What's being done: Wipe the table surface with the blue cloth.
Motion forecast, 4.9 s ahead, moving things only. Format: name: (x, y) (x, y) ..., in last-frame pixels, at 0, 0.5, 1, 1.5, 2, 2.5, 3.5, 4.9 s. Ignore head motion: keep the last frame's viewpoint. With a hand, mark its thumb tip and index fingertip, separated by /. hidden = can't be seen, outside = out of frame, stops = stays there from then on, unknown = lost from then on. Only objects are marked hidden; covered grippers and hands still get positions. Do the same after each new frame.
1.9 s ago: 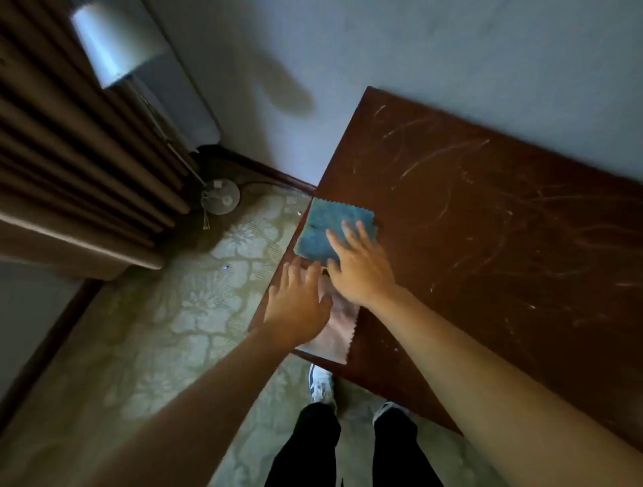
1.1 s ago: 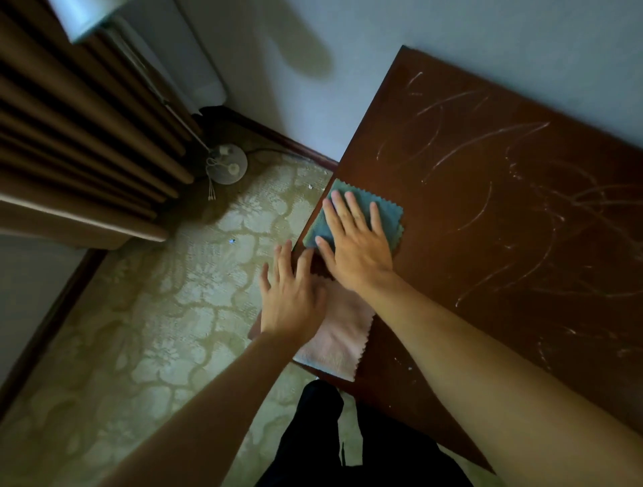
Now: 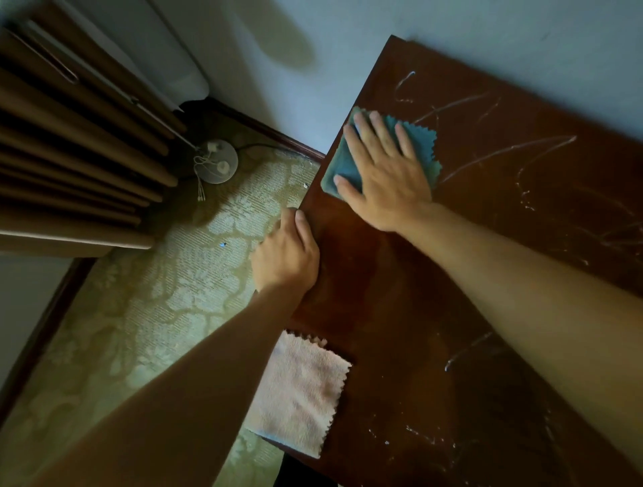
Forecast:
blue cloth: (382, 159) (386, 141) (380, 153) (372, 175) (405, 108) (424, 110) (489, 121) (443, 229)
left hand: (299, 212)/(299, 224) (298, 214)/(298, 226) (300, 214)/(300, 224) (300, 214)/(292, 205) (352, 191)/(318, 162) stops
right hand: (338, 174)/(356, 125) (339, 158)/(351, 109) (334, 170)/(344, 119) (329, 191)/(337, 140) (362, 120)/(376, 74) (376, 119)/(390, 74) (441, 128)/(457, 86) (393, 243)/(408, 194)

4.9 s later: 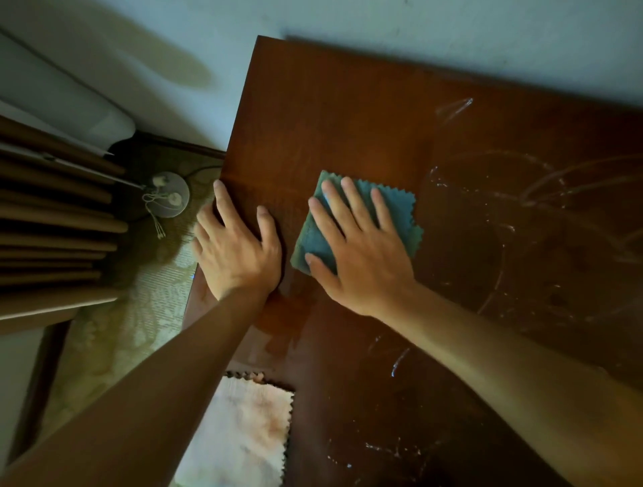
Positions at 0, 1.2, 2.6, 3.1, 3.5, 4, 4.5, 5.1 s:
blue cloth: (358, 227) (341, 304) (381, 320) (387, 344) (358, 452) (345, 468) outside outside
left hand: (258, 208)/(213, 184) (264, 213)/(216, 183) (289, 324)/(274, 284) (292, 327)/(274, 284) (291, 327)/(274, 285) (292, 325)/(274, 283) (378, 362)/(378, 316) (375, 362)/(374, 318)
right hand: (309, 254)/(316, 198) (294, 329)/(300, 271) (331, 331)/(347, 277) (337, 352)/(356, 297) (307, 463)/(319, 403) (290, 480)/(308, 423) outside/(329, 438) outside/(381, 446)

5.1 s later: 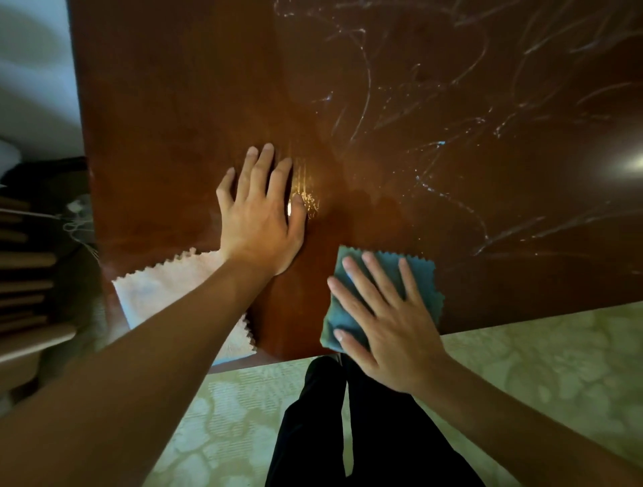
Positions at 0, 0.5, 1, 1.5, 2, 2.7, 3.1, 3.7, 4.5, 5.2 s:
blue cloth: (383, 302) (381, 212) (380, 152) (368, 168) (383, 284) (362, 229) (349, 164) (342, 132) (327, 34) (314, 39)
left hand: (294, 192)/(281, 159) (295, 193)/(280, 160) (294, 193)/(281, 159) (293, 193)/(280, 160) (293, 192)/(281, 160) (291, 191)/(280, 159) (291, 194)/(280, 160) (292, 192)/(282, 166) (246, 40)/(223, 14) (243, 42)/(224, 16)
right hand: (338, 324)/(336, 272) (336, 234)/(338, 188) (337, 174)/(336, 125) (323, 191)/(320, 143) (342, 311)/(335, 260) (319, 254)/(319, 202) (307, 188)/(310, 137) (301, 166)/(296, 112) (287, 56)/(290, 3) (272, 64)/(274, 14)

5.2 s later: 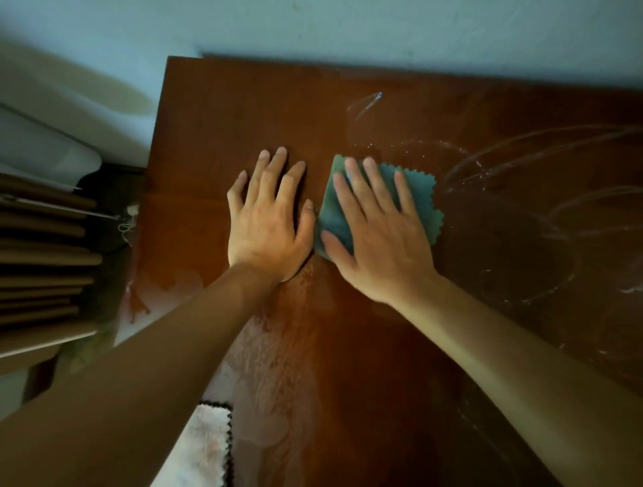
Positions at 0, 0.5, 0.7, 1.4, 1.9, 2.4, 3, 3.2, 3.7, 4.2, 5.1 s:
blue cloth: (379, 211) (381, 133) (377, 188) (386, 212) (412, 204) (449, 203) (474, 177) (485, 147) (477, 210) (467, 274) (503, 262)
left hand: (305, 198)/(295, 162) (307, 198)/(295, 163) (306, 201)/(295, 164) (307, 200)/(295, 165) (310, 199)/(295, 163) (375, 211)/(362, 176) (383, 214)/(370, 177) (383, 213)/(371, 178) (384, 212)/(372, 178) (386, 213)/(372, 177) (421, 331)/(406, 281)
right hand: (327, 229)/(346, 172) (332, 150)/(352, 97) (327, 206)/(337, 155) (335, 231)/(352, 178) (359, 218)/(380, 166) (396, 217)/(409, 161) (418, 188)/(437, 135) (431, 159)/(448, 106) (423, 222)/(434, 169) (413, 283)/(430, 230) (446, 270)/(461, 213)

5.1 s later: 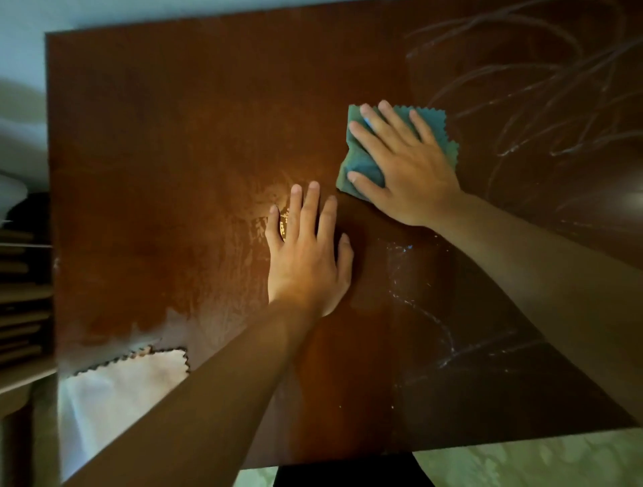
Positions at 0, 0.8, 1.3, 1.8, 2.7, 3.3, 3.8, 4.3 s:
blue cloth: (398, 155) (410, 225) (415, 214) (422, 226) (430, 294) (440, 321) (378, 385) (380, 407)
left hand: (342, 233)/(324, 197) (342, 233)/(325, 196) (347, 234)/(325, 195) (351, 235)/(326, 195) (358, 252)/(358, 212) (369, 275)/(364, 233) stops
right hand: (351, 173)/(356, 124) (365, 241)/(373, 190) (368, 230)/(378, 176) (374, 241)/(383, 189) (383, 304)/(393, 253) (389, 329)/(399, 276) (328, 393)/(350, 340) (329, 418)/(348, 363)

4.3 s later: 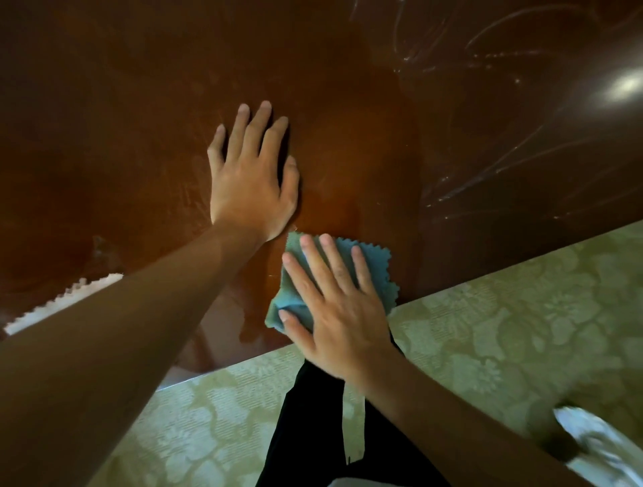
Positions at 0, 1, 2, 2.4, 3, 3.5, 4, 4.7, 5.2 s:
blue cloth: (334, 285) (410, 235) (462, 158) (432, 171) (428, 121) (413, 122) (398, 256) (413, 146) (414, 168)
left hand: (287, 152)/(276, 115) (356, 140)/(345, 101) (357, 142)/(345, 103) (357, 143)/(345, 104) (356, 144)/(346, 107) (353, 140)/(343, 107) (345, 129)/(338, 105) (341, 131)/(335, 107) (340, 132)/(334, 108)
right hand: (286, 307)/(294, 252) (361, 245)/(377, 196) (417, 174)/(431, 123) (385, 193)/(390, 138) (381, 144)/(381, 96) (370, 151)/(362, 102) (362, 295)/(344, 240) (366, 168)/(363, 121) (368, 194)/(364, 145)

